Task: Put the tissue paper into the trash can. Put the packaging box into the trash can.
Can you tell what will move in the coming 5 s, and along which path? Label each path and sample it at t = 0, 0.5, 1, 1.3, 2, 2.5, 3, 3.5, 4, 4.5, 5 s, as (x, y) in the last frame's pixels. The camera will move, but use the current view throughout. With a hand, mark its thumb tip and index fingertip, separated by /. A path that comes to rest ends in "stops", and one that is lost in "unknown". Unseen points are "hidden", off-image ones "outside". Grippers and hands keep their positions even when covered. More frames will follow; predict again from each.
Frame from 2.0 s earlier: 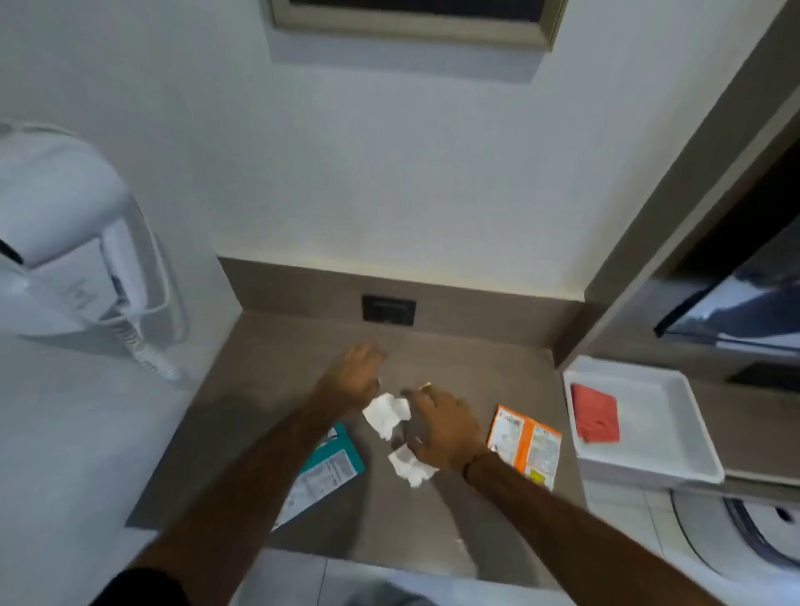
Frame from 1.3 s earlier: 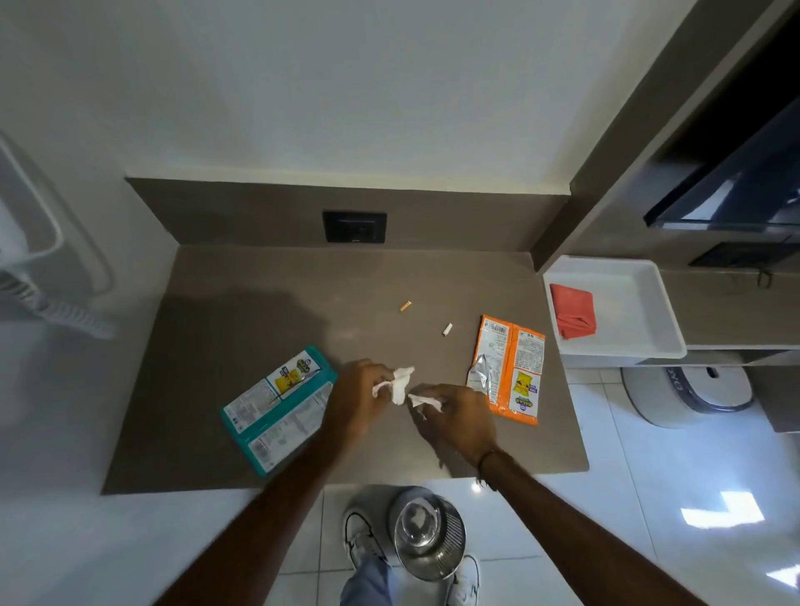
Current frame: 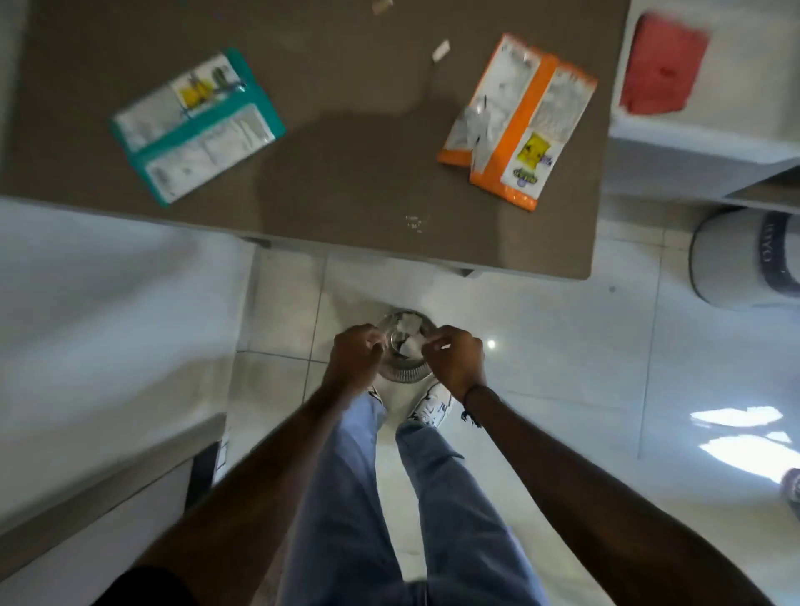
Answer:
teal snack packet: (198, 126) (192, 124) (241, 150) (351, 118) (500, 148) (499, 169) (487, 293) (406, 364) (404, 366) (404, 345) (404, 345)
orange snack packet: (520, 121) (520, 121) (520, 121) (520, 121) (504, 190) (495, 229) (434, 302) (397, 347) (404, 360) (407, 342) (411, 324)
left hand: (375, 345)/(380, 342) (164, 189)/(152, 176) (157, 153)/(158, 141) (267, 130)/(271, 117) (476, 135)/(428, 110) (510, 115)/(524, 109) (429, 290)/(436, 288) (368, 357)/(381, 348) (374, 373)/(382, 359) (372, 347)/(380, 343) (346, 173)/(364, 182)
right hand: (428, 351)/(423, 347) (259, 150)/(274, 144) (268, 125)/(278, 116) (404, 49)/(413, 62) (596, 30)/(600, 46) (568, 128)/(561, 130) (542, 304)/(533, 285) (433, 369)/(438, 366) (425, 373)/(426, 363) (445, 359)/(435, 357) (477, 179)/(459, 172)

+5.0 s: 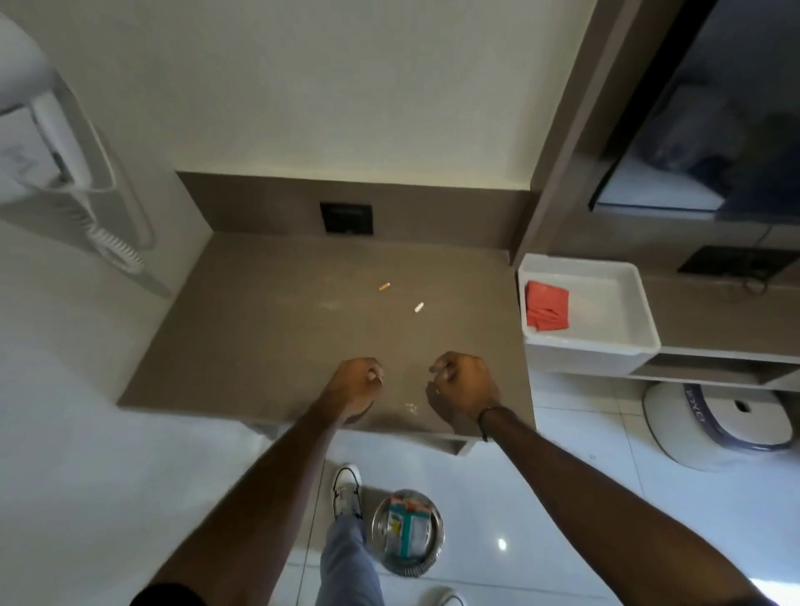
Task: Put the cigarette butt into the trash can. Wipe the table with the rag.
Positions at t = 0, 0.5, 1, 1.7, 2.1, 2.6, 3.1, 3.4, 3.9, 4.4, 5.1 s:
orange cigarette butt: (384, 286) (384, 286) (386, 314) hidden hidden hidden hidden hidden hidden hidden hidden
white cigarette butt: (419, 306) (415, 310) (420, 329) (433, 489) hidden hidden hidden hidden hidden hidden hidden
folded red rag: (546, 306) (546, 306) (546, 306) (546, 306) (546, 306) (546, 306) (546, 306) (557, 303) (560, 301) (496, 344) (494, 344)
left hand: (369, 378)/(379, 382) (373, 294)/(374, 282) (374, 316)/(383, 317) (399, 498)/(401, 494) (374, 494)/(379, 488) (397, 412)/(392, 373) (504, 329)/(497, 303) (550, 291)/(554, 279) (554, 293)/(556, 281) (487, 331)/(486, 315) (410, 495)/(414, 493)
right hand: (446, 378)/(436, 374) (414, 309)/(411, 294) (421, 327)/(421, 326) (434, 493)/(435, 485) (421, 493)/(428, 482) (443, 413)/(463, 377) (534, 330)/(570, 300) (566, 304)/(584, 310) (566, 295)/(568, 302) (507, 336)/(519, 344) (455, 503)/(462, 506)

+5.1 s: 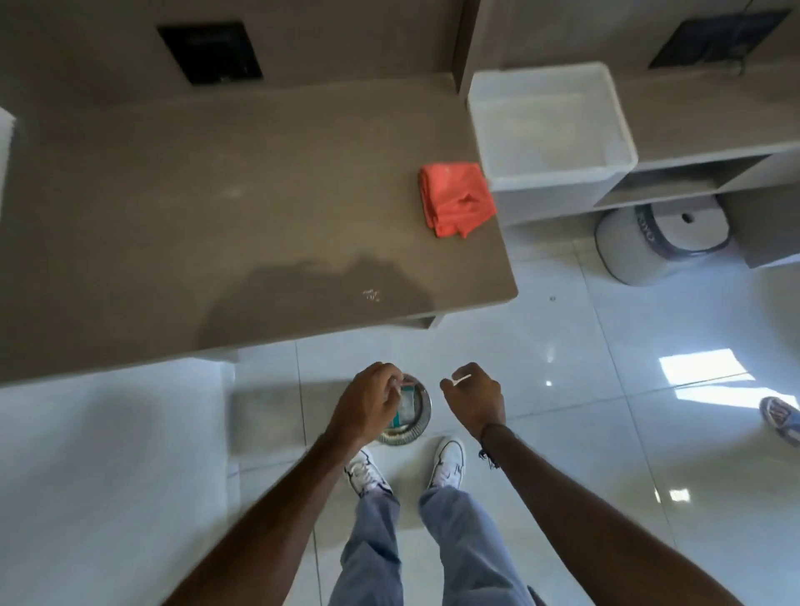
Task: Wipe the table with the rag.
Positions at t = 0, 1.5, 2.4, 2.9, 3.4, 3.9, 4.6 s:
folded red rag: (456, 199) (456, 199) (395, 238) (372, 298) (447, 246) (452, 258) (452, 258)
metal mesh trash can: (405, 410) (355, 406) (340, 382) (315, 401) (327, 416) (369, 412) (392, 397)
left hand: (392, 388)/(396, 384) (321, 416)/(322, 420) (316, 382)/(314, 390) (283, 424)/(284, 422) (295, 431)/(295, 433) (337, 415)/(338, 415) (377, 413)/(371, 411)
right hand: (441, 382)/(449, 382) (420, 320)/(427, 299) (377, 266)/(374, 222) (365, 293)/(353, 278) (392, 271)/(431, 222) (396, 402)/(407, 389) (416, 401)/(417, 391)

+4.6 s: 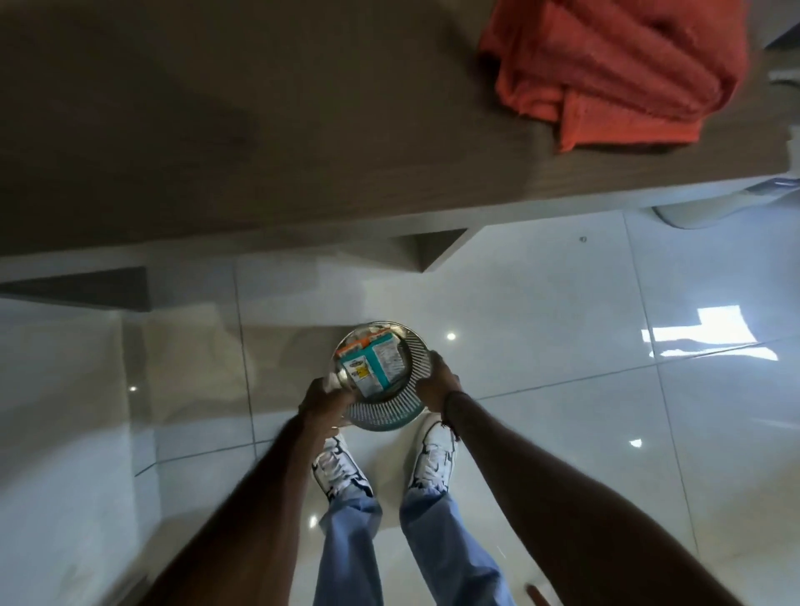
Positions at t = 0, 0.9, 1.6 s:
folded red rag: (615, 65) (581, 48) outside
metal mesh trash can: (381, 375) (467, 604) hidden
left hand: (357, 399)/(346, 393) outside outside
right hand: (418, 381)/(418, 363) outside outside

